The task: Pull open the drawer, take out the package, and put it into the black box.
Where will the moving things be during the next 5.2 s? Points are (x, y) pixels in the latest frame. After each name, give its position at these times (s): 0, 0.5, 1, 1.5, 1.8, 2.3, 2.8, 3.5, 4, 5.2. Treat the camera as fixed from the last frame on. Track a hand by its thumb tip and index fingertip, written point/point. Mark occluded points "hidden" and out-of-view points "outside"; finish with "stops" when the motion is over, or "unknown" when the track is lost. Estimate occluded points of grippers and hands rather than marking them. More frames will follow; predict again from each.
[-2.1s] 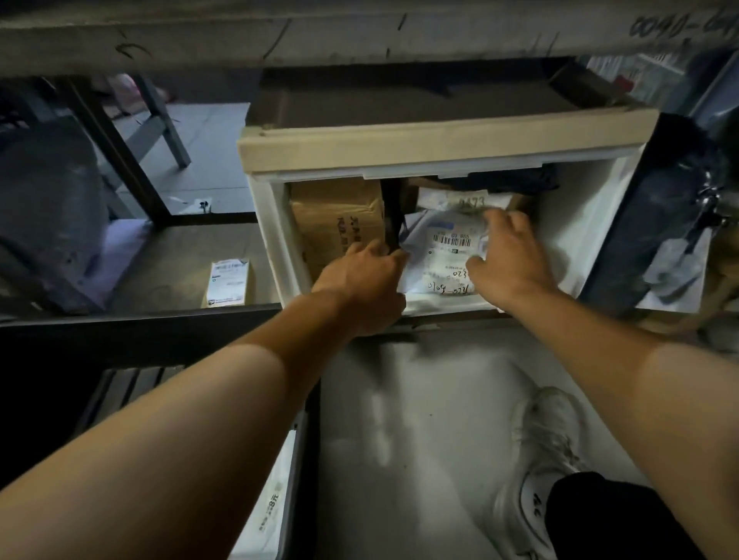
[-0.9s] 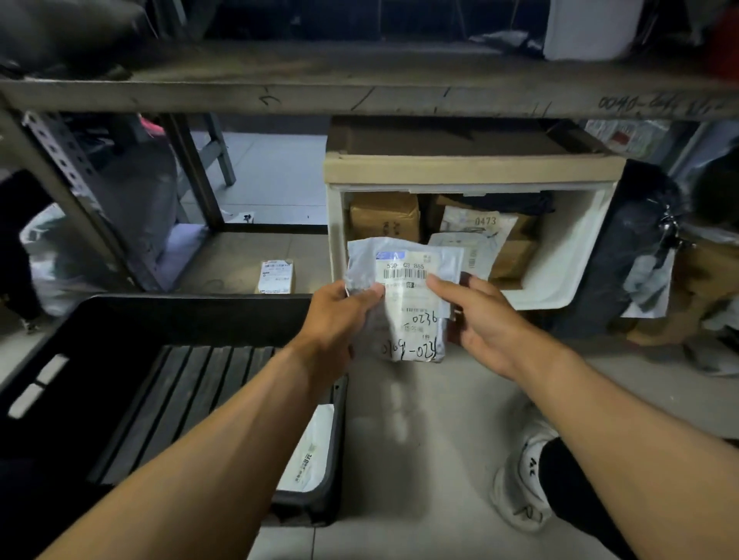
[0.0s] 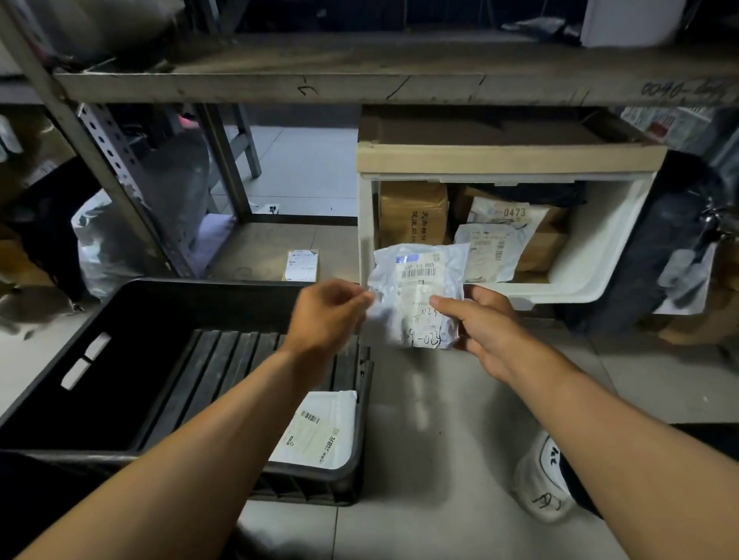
gray-white mailer with handwritten numbers: (417, 296) (381, 288) (390, 293) (387, 269) (381, 285) (371, 305) (309, 365) (313, 442) stops
crumpled pale blue mailer: (488, 252) (488, 252) (488, 252) (488, 252) (488, 252) (488, 252) (488, 252) (488, 252) (488, 252) (473, 257)
left hand: (376, 294)/(374, 298) (382, 284)/(382, 275) (359, 288)/(355, 288) (381, 293)/(394, 298) (338, 282)/(360, 291) (327, 306)/(330, 308) (275, 373)/(269, 372) (264, 445)/(265, 449) (267, 420)/(261, 412) (452, 256)/(462, 216)
right hand: (426, 303)/(430, 291) (419, 291)/(422, 277) (409, 289)/(404, 283) (394, 292)/(393, 285) (397, 294)/(400, 283) (395, 312)/(398, 295) (323, 351)/(316, 339) (324, 409)/(318, 410) (315, 402)/(310, 396) (492, 250)/(486, 229)

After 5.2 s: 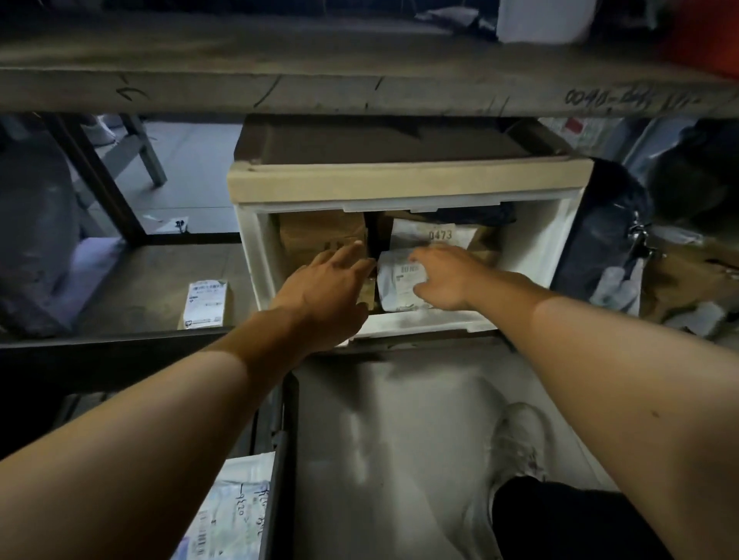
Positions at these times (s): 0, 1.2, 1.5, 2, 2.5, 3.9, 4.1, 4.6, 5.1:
crumpled pale blue mailer: (404, 279) (385, 343) (317, 315) (293, 299) (240, 338) (165, 320) (157, 355) (171, 447) (198, 513)
left hand: (370, 300)/(378, 248) (358, 340)/(368, 339) (285, 324)/(299, 330) (220, 321)/(226, 329) (238, 327)/(260, 326) (136, 347)/(164, 334) (102, 343)/(120, 336) (150, 459)/(147, 458) (162, 534)/(168, 531)
right hand: (419, 283)/(412, 255) (355, 306)/(361, 302) (296, 304)/(294, 295) (300, 319)/(303, 305) (270, 321)/(248, 325) (210, 346)/(216, 333) (203, 359)/(205, 356) (207, 446)/(202, 433) (233, 494)/(226, 474)

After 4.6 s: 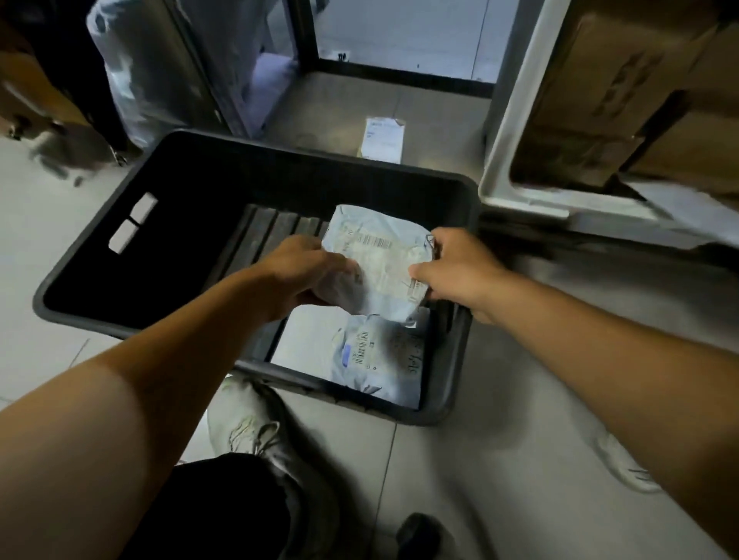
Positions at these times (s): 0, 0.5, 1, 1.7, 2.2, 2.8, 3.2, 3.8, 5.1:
crumpled pale blue mailer: (376, 262) (362, 329) (373, 350) (401, 368) stops
white padded envelope marked 0473: (687, 210) (687, 210) (687, 210) (687, 210) (687, 210) (684, 204) (659, 268) (536, 223) (529, 260)
left hand: (355, 268)/(348, 266) (336, 336)/(340, 335) (348, 365)/(340, 365) (427, 291)/(407, 230) (693, 279)/(661, 206) (643, 256)/(635, 186) (685, 228)/(679, 210) (498, 219)/(505, 217) (467, 193)/(513, 234)
right hand: (409, 272)/(406, 259) (400, 327)/(391, 309) (420, 340)/(405, 312) (461, 319)/(456, 262) (722, 283)/(723, 236) outside outside (602, 248)/(591, 226) (543, 259)/(536, 242)

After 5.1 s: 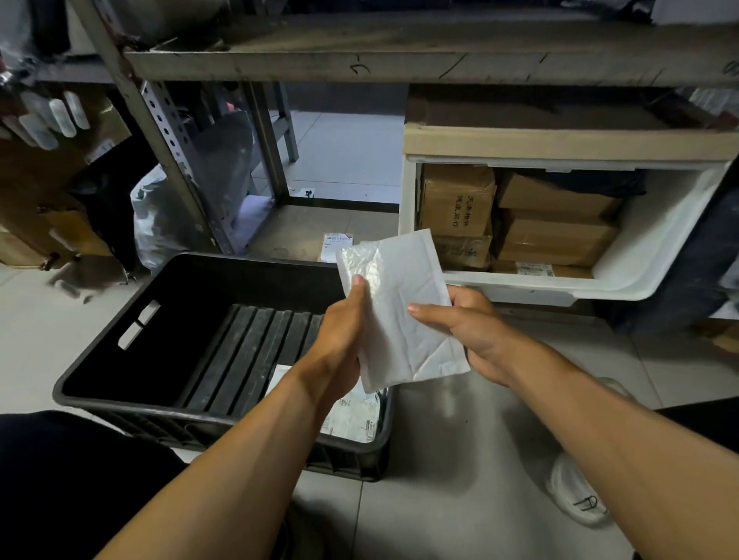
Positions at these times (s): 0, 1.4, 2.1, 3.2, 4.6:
white padded envelope marked 0473: (402, 309) (354, 331) (335, 406) (342, 412) (342, 412)
left hand: (358, 275)/(392, 296) (309, 295)/(325, 309) (290, 406)/(284, 418) (375, 326)/(363, 289) (476, 243)/(488, 207)
right hand: (408, 308)/(406, 299) (367, 336)/(367, 321) (343, 375)/(339, 370) (401, 332)/(400, 295) (589, 188)/(618, 170)

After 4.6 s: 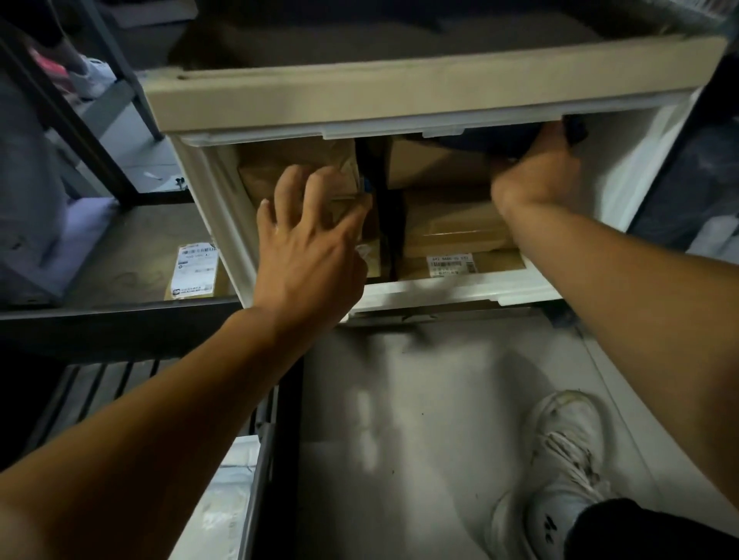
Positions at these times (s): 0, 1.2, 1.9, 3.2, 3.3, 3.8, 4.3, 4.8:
black plastic mailer with cream label: (514, 139) (420, 378) (111, 554) (6, 539) (64, 537) (160, 459) (231, 418) (173, 414)
left hand: (347, 261)/(358, 202) (407, 293)/(407, 278) (182, 346)/(231, 319) (119, 361)/(237, 327) (143, 383)/(242, 343) (121, 356)/(189, 343) (170, 393)/(176, 328) (165, 401)/(229, 370)
right hand: (502, 151)/(538, 118) (534, 298)/(525, 311) (314, 337)/(328, 301) (219, 377)/(207, 329) (191, 384)/(244, 274) (226, 412)/(277, 329) (261, 357)/(319, 311) (230, 392)/(245, 318)

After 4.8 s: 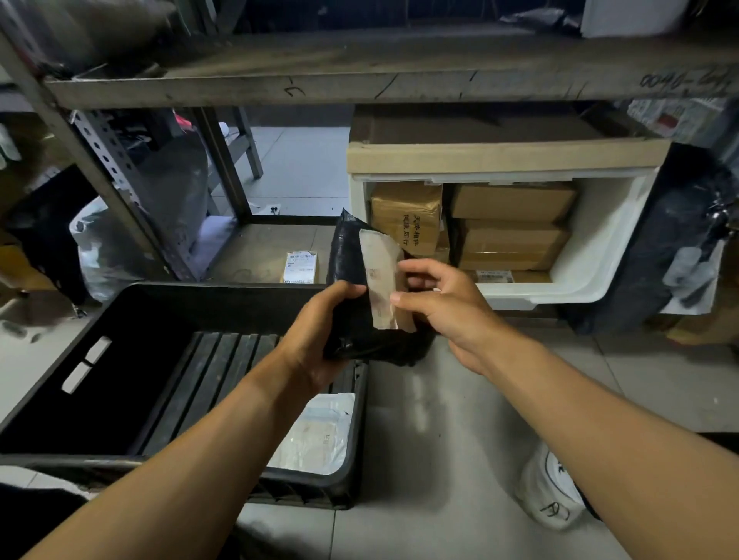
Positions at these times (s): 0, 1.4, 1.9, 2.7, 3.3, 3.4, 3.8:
black plastic mailer with cream label: (378, 291) (289, 403) (294, 435) (311, 434) stops
left hand: (368, 290)/(381, 292) (270, 374)/(262, 391) (286, 443)/(274, 450) (334, 391)/(316, 326) (412, 260)/(401, 210) (420, 247)/(387, 198) (414, 224)/(395, 208)
right hand: (391, 295)/(395, 264) (290, 365)/(294, 357) (309, 436)/(309, 377) (355, 363)/(353, 315) (429, 251)/(447, 209) (423, 239)/(446, 203) (425, 231)/(434, 204)

